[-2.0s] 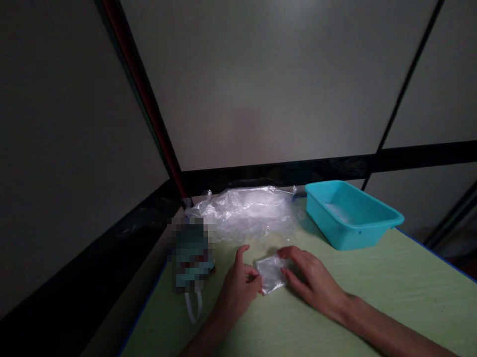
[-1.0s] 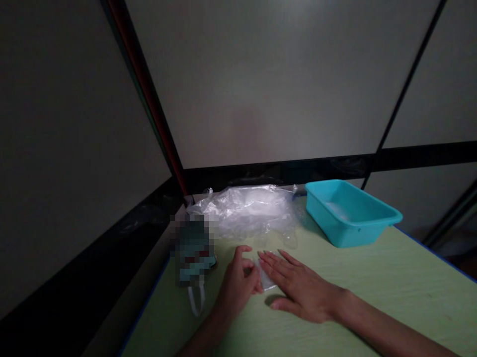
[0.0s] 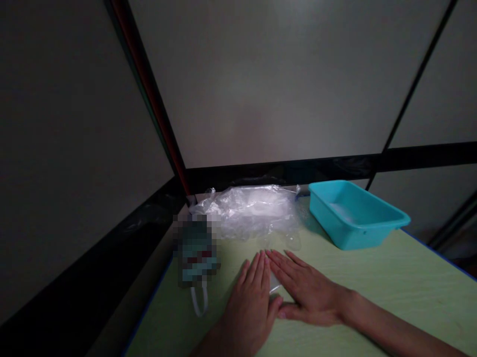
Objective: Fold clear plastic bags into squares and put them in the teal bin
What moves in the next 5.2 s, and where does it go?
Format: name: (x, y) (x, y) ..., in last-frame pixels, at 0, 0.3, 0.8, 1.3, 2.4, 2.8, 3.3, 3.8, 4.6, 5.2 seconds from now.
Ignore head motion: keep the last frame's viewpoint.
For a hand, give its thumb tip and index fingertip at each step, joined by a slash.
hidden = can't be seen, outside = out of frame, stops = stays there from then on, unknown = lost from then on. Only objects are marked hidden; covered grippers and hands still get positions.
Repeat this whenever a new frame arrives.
folded clear plastic bag: (274, 282) (274, 282) (274, 282) (274, 282) (274, 282) (276, 266) (276, 266) (276, 266) (284, 270) (286, 267)
left hand: (277, 298)/(272, 264) (276, 298)/(272, 263) (278, 298)/(285, 262) (285, 303)/(283, 263) (287, 306)/(280, 261) (276, 293)/(279, 262) (272, 291)/(282, 270) (269, 288)/(280, 280) (278, 264)/(272, 272) (280, 260)/(276, 265)
right hand: (278, 319)/(265, 262) (279, 315)/(265, 264) (280, 307)/(268, 262) (281, 311)/(270, 260) (280, 309)/(272, 256) (290, 281)/(281, 279) (289, 278)/(283, 284) (288, 278)/(282, 284) (288, 261)/(296, 271) (294, 257)/(295, 244)

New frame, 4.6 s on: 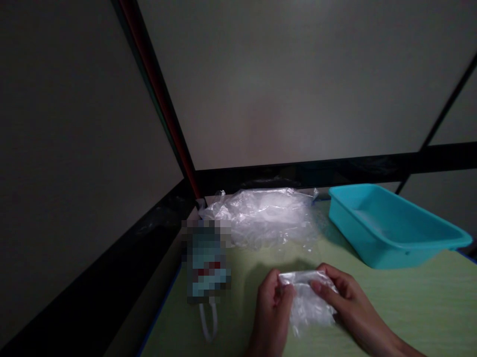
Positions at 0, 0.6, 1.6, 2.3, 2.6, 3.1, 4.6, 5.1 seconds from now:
folded clear plastic bag: (308, 297) (310, 292) (307, 284) (310, 288) (311, 288) (311, 287) (324, 294) (317, 289)
left hand: (298, 283)/(290, 291) (300, 278)/(294, 282) (299, 274)/(290, 281) (304, 280)/(291, 276) (308, 285)/(293, 274) (307, 285)/(292, 273) (309, 281)/(321, 281) (303, 273)/(315, 272)
right hand: (310, 281)/(318, 292) (315, 275)/(316, 258) (313, 283)/(301, 274) (313, 286)/(305, 278) (313, 285)/(306, 277) (314, 282)/(308, 275) (337, 305)/(321, 287) (350, 290)/(324, 273)

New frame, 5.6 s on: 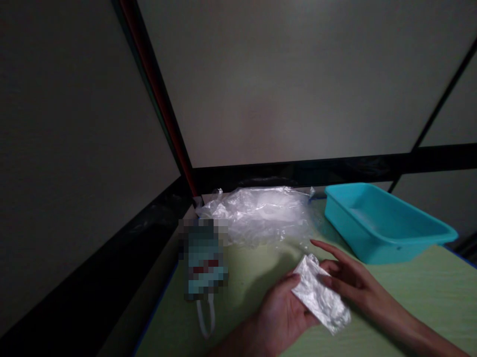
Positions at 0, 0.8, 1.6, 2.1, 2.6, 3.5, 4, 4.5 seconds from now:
folded clear plastic bag: (320, 294) (328, 306) (367, 243) (386, 210) (416, 214) (426, 229) (385, 258) hidden
teal plastic bin: (382, 223) (382, 223) (382, 223) (382, 223) (384, 223) (421, 281) (407, 311) (409, 313)
left hand: (305, 276)/(322, 268) (308, 281)/(326, 277) (309, 281)/(318, 267) (355, 256)/(338, 245) (350, 218)/(349, 217) (360, 272)/(355, 265) (337, 307)/(336, 289) (340, 315)/(339, 296)
right hand: (322, 275)/(311, 243) (323, 293)/(311, 290) unknown

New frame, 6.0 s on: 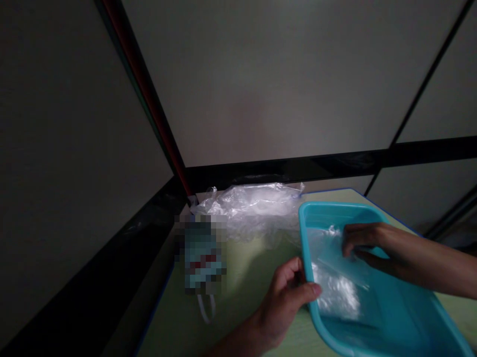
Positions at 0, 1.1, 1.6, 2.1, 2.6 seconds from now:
folded clear plastic bag: (343, 257) (337, 258) (334, 258) (335, 263) (335, 263)
right hand: (356, 254)/(344, 256) (361, 267)/(350, 281) (359, 273)/(347, 282) (358, 281)/(332, 270) (355, 272)/(333, 283)

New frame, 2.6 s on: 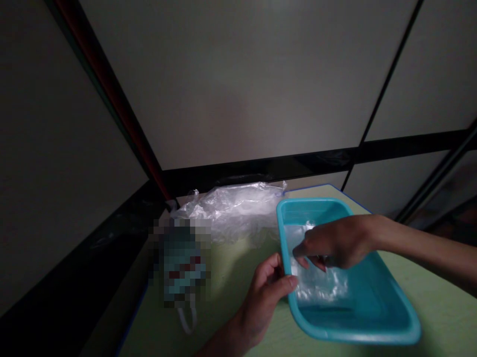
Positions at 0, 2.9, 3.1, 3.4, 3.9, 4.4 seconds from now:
teal plastic bin: (339, 272) (339, 197) stops
left hand: (299, 281)/(303, 269) (293, 278)/(291, 275) (292, 280)/(290, 272) (291, 281)/(290, 271) (292, 282)/(291, 273) (294, 284)/(292, 277)
right hand: (331, 263)/(312, 276) (364, 187)/(368, 195) (370, 185)/(367, 187) (365, 187)/(364, 189) (375, 178)/(375, 177) (308, 209)/(301, 209)

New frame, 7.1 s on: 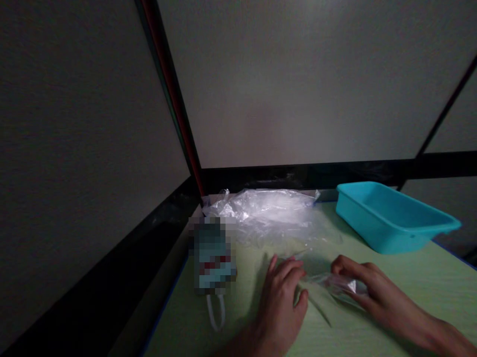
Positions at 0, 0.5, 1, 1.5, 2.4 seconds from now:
unfolded clear plastic bag: (325, 281) (357, 311) (350, 310) (350, 316) (341, 319)
left hand: (303, 292)/(314, 277) (292, 273)/(324, 294) outside unknown
right hand: (342, 287)/(335, 286) (337, 270)/(350, 280) (333, 269)/(342, 273) (334, 275)/(338, 279) (360, 279)/(353, 268)

